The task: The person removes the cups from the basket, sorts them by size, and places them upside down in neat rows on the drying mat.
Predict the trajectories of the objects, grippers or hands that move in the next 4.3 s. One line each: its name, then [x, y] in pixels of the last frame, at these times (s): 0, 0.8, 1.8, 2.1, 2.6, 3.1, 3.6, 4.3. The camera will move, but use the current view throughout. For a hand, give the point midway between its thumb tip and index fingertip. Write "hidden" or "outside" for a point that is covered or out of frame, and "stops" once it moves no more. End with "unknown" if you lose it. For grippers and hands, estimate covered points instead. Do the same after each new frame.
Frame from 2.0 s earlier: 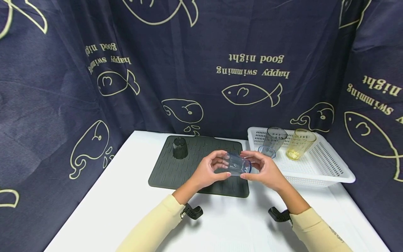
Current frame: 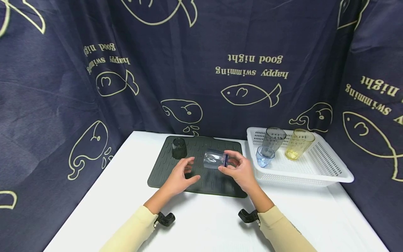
small blue glass: [215, 160] [213, 152] [212, 147] [211, 146] [211, 147] [209, 148] [207, 149] [204, 149]
left hand: [198, 168] [174, 172] [161, 175] stops
right hand: [222, 161] [218, 153] [216, 146] [215, 146] [213, 145] [211, 144] [208, 145] [205, 145]

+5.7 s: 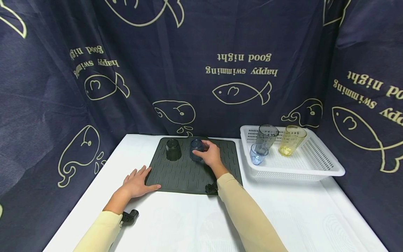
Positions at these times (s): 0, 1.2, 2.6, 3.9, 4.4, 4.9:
right hand: [198, 146] [204, 152] [239, 169] [272, 148] [272, 144] [270, 144]

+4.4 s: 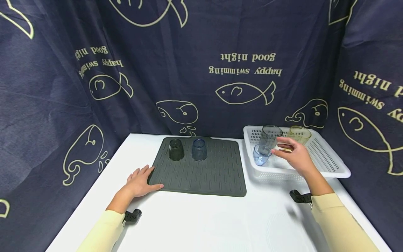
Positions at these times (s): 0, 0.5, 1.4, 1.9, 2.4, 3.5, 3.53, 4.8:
left hand: [157, 177] [157, 177] [157, 177] [161, 174] [174, 168] [202, 164] [202, 164] [212, 163]
right hand: [276, 145] [273, 145] [270, 150] [268, 152] [267, 153] [264, 155] [264, 155] [269, 153]

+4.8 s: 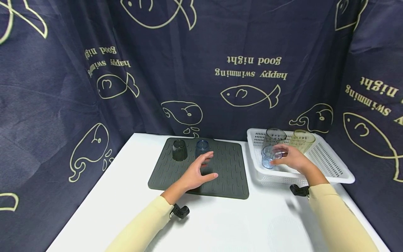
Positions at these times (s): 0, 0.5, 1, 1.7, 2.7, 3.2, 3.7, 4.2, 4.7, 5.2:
small blue glass: [271, 157] [272, 155] [272, 154] [265, 154] [249, 161] [244, 164] [240, 165] [238, 166] stops
left hand: [216, 164] [216, 162] [221, 163] [225, 162] [229, 162] [231, 163] [232, 164] [233, 166] [233, 166] [228, 166]
right hand: [272, 156] [274, 153] [274, 151] [266, 152] [250, 162] [244, 165] [238, 168] [237, 169] [236, 169] [238, 166]

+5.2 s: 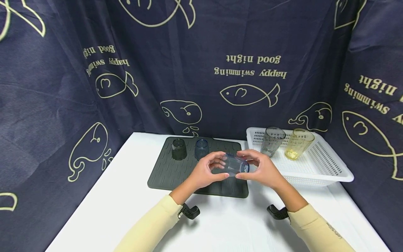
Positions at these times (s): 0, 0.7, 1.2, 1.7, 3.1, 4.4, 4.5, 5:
small blue glass: [235, 165] [231, 167] [230, 165] [226, 161] [225, 155] [226, 151] stops
left hand: [228, 165] [222, 168] [219, 167] [210, 166] [175, 169] [160, 177] stops
right hand: [237, 165] [238, 169] [235, 167] [231, 162] [227, 155] [228, 149] stops

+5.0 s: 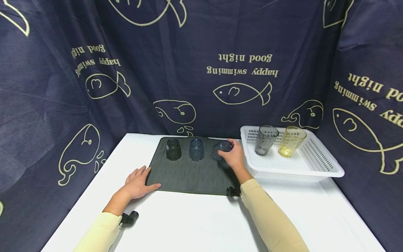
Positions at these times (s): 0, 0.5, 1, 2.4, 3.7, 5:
right hand: [223, 146] [223, 146] [223, 146] [225, 150] [243, 170] [305, 144]

